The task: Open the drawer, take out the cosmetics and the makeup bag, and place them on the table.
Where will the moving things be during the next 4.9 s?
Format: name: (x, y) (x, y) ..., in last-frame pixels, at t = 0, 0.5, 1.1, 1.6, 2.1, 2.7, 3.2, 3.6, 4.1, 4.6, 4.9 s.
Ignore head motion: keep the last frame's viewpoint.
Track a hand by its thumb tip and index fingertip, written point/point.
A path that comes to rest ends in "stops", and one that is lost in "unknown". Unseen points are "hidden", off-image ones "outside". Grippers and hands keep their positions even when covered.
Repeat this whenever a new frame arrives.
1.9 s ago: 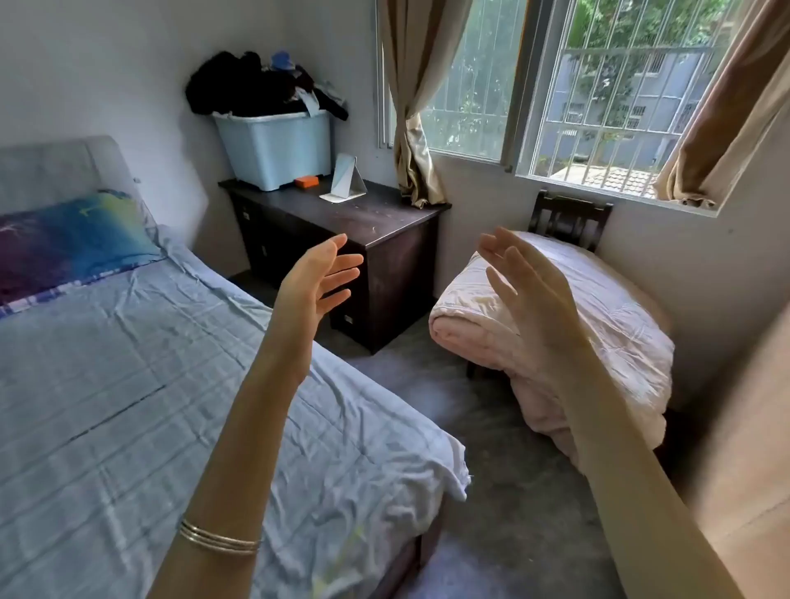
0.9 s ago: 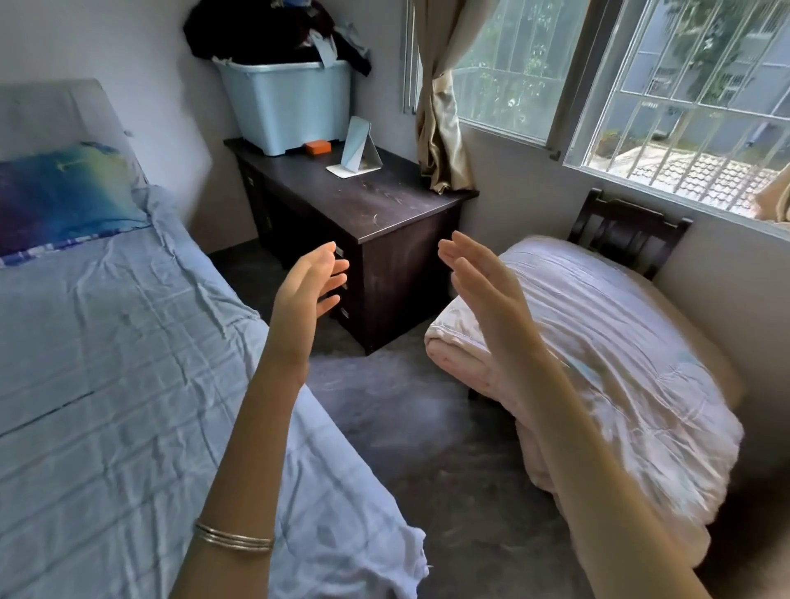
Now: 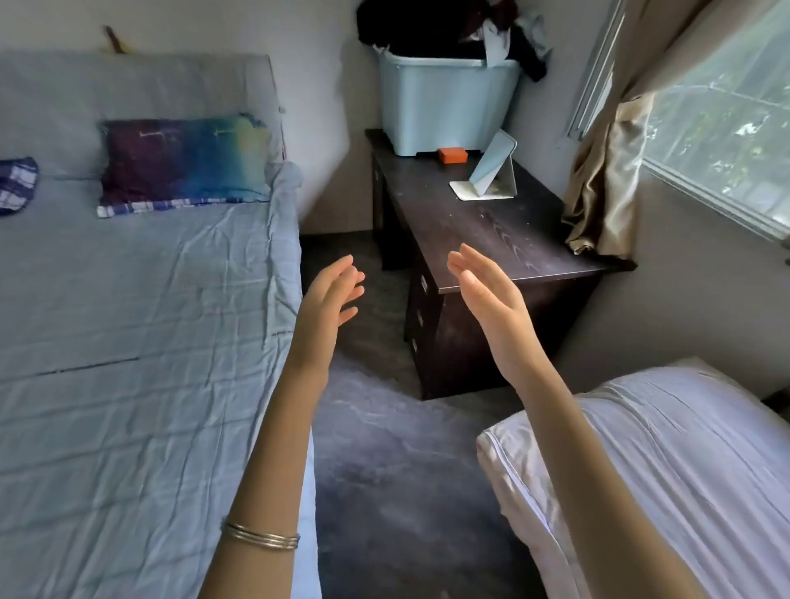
left hand: (352, 265)/(354, 252) (342, 215)/(343, 209) (307, 143)/(311, 141) (318, 104)/(320, 105) (307, 93)/(309, 94) (304, 85)/(307, 88) (322, 74)/(323, 79) (321, 88)/(324, 93) (344, 119)/(346, 127) (364, 157)/(367, 163) (373, 159)/(377, 168)
right hand: (457, 275)/(453, 245) (411, 216)/(407, 199) (357, 143)/(359, 134) (353, 107)/(355, 103) (334, 92)/(336, 90) (328, 82)/(335, 84) (340, 75)/(344, 76) (336, 85)/(341, 87) (344, 102)/(351, 104) (352, 129)/(361, 130) (356, 135)/(365, 136)

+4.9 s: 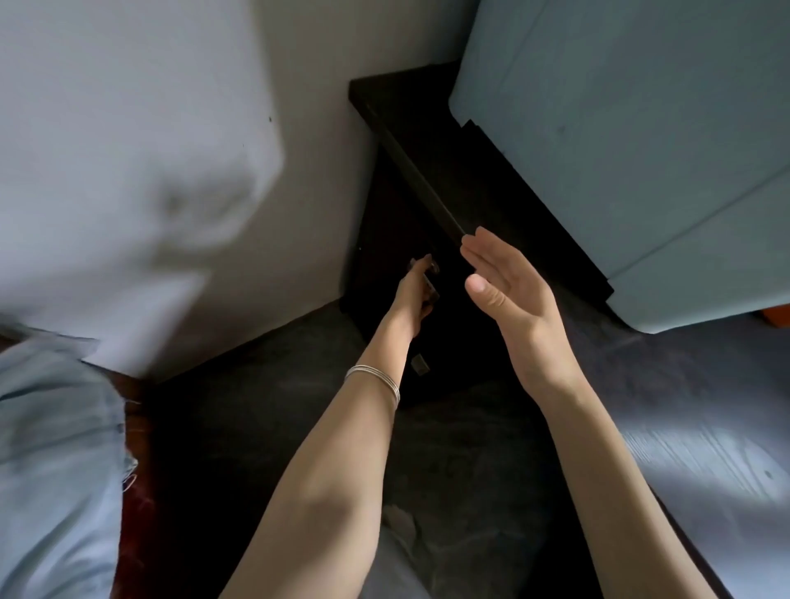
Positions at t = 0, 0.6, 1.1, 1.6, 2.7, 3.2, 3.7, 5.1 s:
dark wooden drawer: (426, 274) (403, 285) (379, 308) (359, 318) (355, 292) stops
clear powder jar with silver lid: hidden hidden (393, 316) (393, 316) (393, 316) (393, 316) (393, 316) (505, 340)
left hand: (434, 255)/(437, 267) (388, 269)/(389, 289) (353, 301)/(327, 286) (335, 315)/(307, 300) (367, 286)/(369, 239) (345, 312)/(363, 253) (321, 312)/(336, 261) (466, 363)/(522, 288)
right hand: (463, 279)/(469, 229) (429, 299)/(440, 247) (385, 347)/(417, 281) (384, 337)/(410, 275) (440, 289)/(493, 272) (374, 348)/(430, 318) (357, 336)/(414, 313) (484, 378)/(572, 338)

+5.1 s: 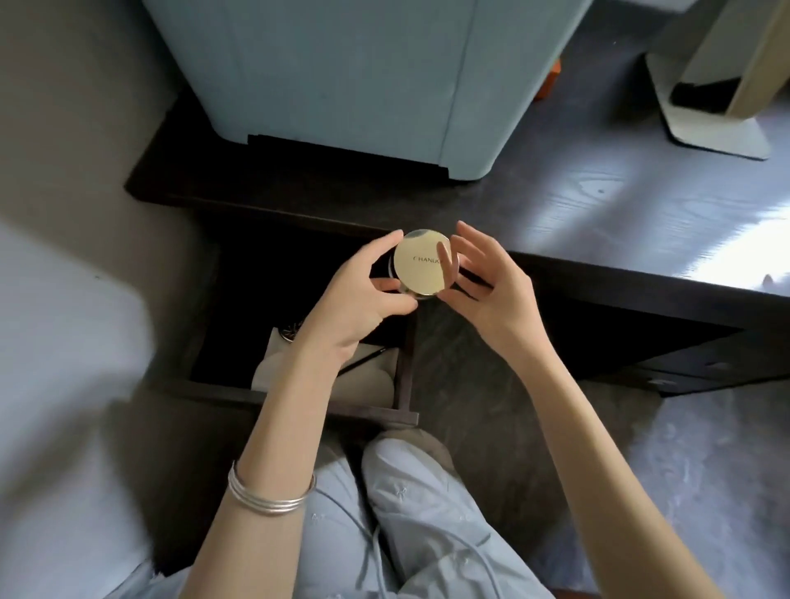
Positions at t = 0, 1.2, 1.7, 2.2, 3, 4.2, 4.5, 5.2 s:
clear powder jar with silver lid: (423, 263) (534, 159) stops
round gold compact: (291, 331) (291, 331) (301, 319) (303, 317) (547, 233) (536, 187) stops
thin black makeup brush: (358, 362) (358, 362) (358, 362) (358, 362) (358, 362) (358, 362) (347, 370) (366, 299)
left hand: (418, 300)/(403, 226) (300, 325)/(292, 271) (298, 346)/(290, 296) (299, 339)/(283, 292) (538, 257)/(521, 196) (307, 352)/(295, 307) (330, 380)/(327, 326) (348, 303)/(354, 292)
right hand: (435, 297)/(455, 227) (337, 335)/(340, 272) (312, 348)/(321, 299) (312, 339)/(325, 288) (551, 265)/(579, 209) (339, 365)/(336, 316) (352, 376)/(338, 348) (381, 306)/(377, 292)

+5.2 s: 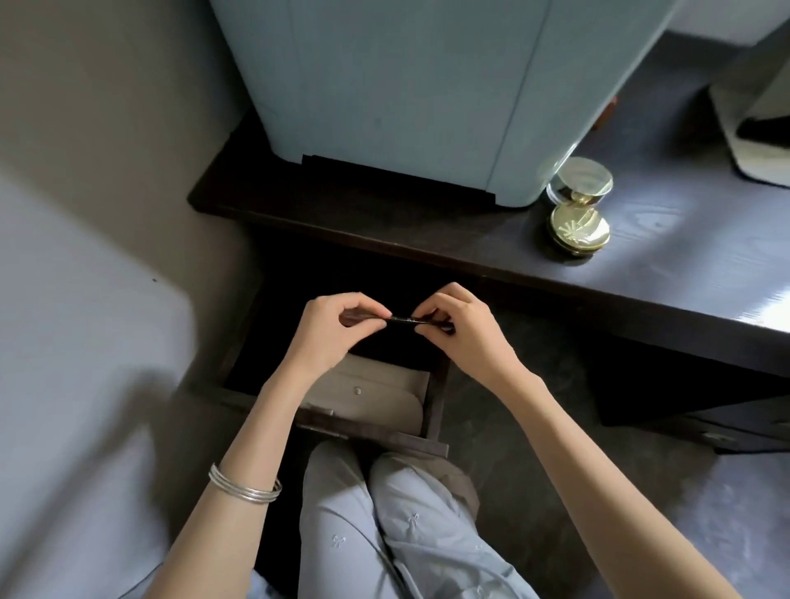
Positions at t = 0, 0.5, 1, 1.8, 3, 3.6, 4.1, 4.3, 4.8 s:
thin black makeup brush: (402, 320) (585, 269) (590, 234) (603, 238) stops
red cosmetic pencil: hidden hidden hidden hidden hidden hidden hidden (379, 415) (412, 325)
left hand: (384, 323)/(391, 312) (564, 264)/(567, 255) (571, 224)/(568, 215) (437, 313)/(438, 274) (352, 384)/(357, 348) (348, 376)/(351, 342) (348, 376)/(350, 342) (347, 376)/(351, 345) (401, 329)/(407, 316)
right hand: (417, 328)/(414, 313) (604, 281)/(599, 270) (611, 240)/(609, 227) (525, 309)/(537, 272) (361, 417)/(353, 416) (370, 417)/(359, 409) (355, 420)/(367, 421) (359, 402)/(365, 400) (417, 337)/(419, 324)

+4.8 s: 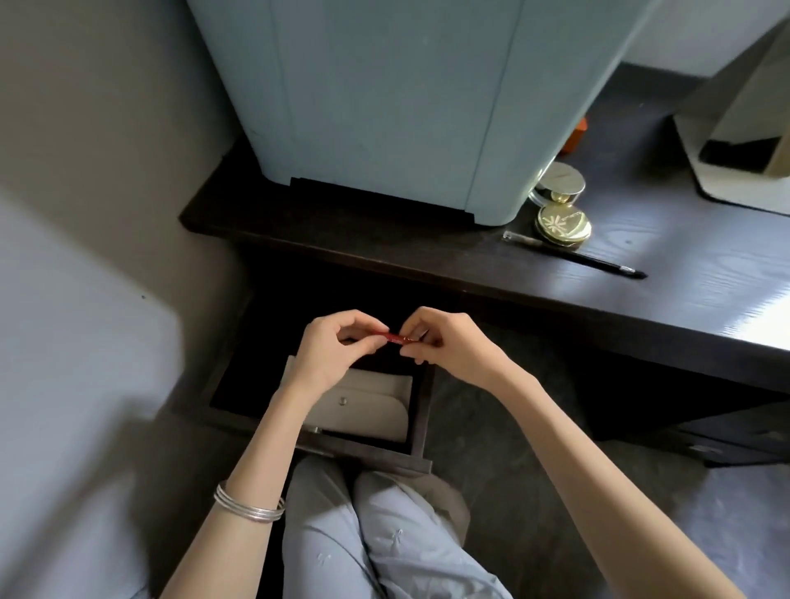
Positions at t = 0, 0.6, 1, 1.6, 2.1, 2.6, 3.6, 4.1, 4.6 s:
red cosmetic pencil: (395, 338) (556, 274) (565, 258) (576, 263) stops
cream makeup bag with snap button: (346, 400) (346, 400) (346, 400) (346, 400) (346, 400) (343, 398) (511, 324) (659, 285) outside
left hand: (385, 342)/(390, 330) (534, 265)/(538, 258) (540, 248)/(535, 234) (460, 294)/(462, 272) (337, 385)/(339, 362) (334, 394)/(334, 365) (480, 295)/(478, 292) (628, 261)/(623, 257) (762, 154)/(748, 153)
right hand: (400, 350)/(402, 337) (589, 286)/(588, 276) (595, 266)/(596, 255) (514, 298)/(520, 279) (375, 399)/(370, 368) (366, 402)/(366, 388) (537, 313)/(529, 305) (693, 281)/(689, 280) outside

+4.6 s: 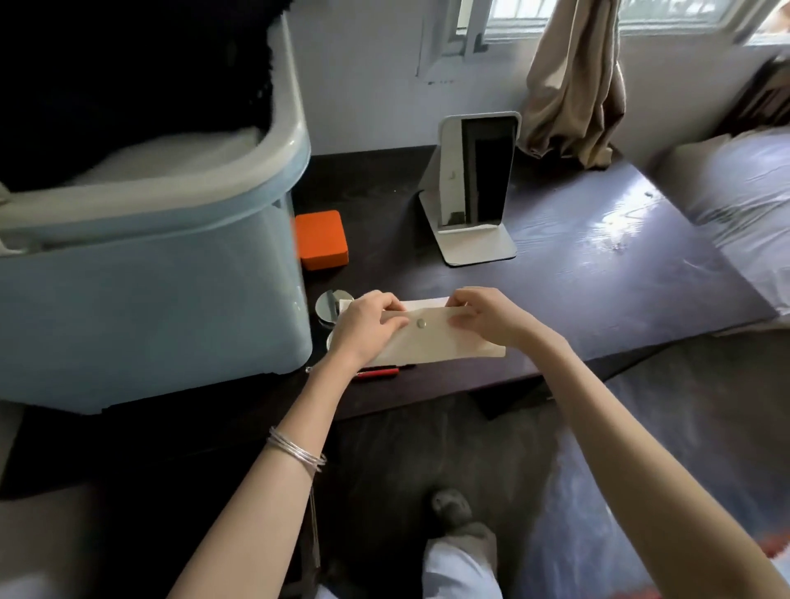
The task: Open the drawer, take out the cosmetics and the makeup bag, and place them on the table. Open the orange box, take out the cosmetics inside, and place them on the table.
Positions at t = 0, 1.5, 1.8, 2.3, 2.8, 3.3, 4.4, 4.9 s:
dark wooden drawer: (204, 537) (204, 537) (204, 537) (204, 537) (206, 526) (210, 487) (219, 455) (219, 455)
cream makeup bag with snap button: (423, 330) (444, 310) stops
left hand: (406, 317)/(402, 313) outside/(169, 597) outside outside outside (210, 556)/(194, 530) (218, 507)/(213, 463) (331, 452)/(321, 401)
right hand: (452, 314)/(448, 314) (243, 578)/(226, 537) outside/(164, 589) outside/(177, 573) outside/(176, 565) (180, 554)/(177, 503) (199, 507)/(198, 454) (339, 453)/(334, 399)

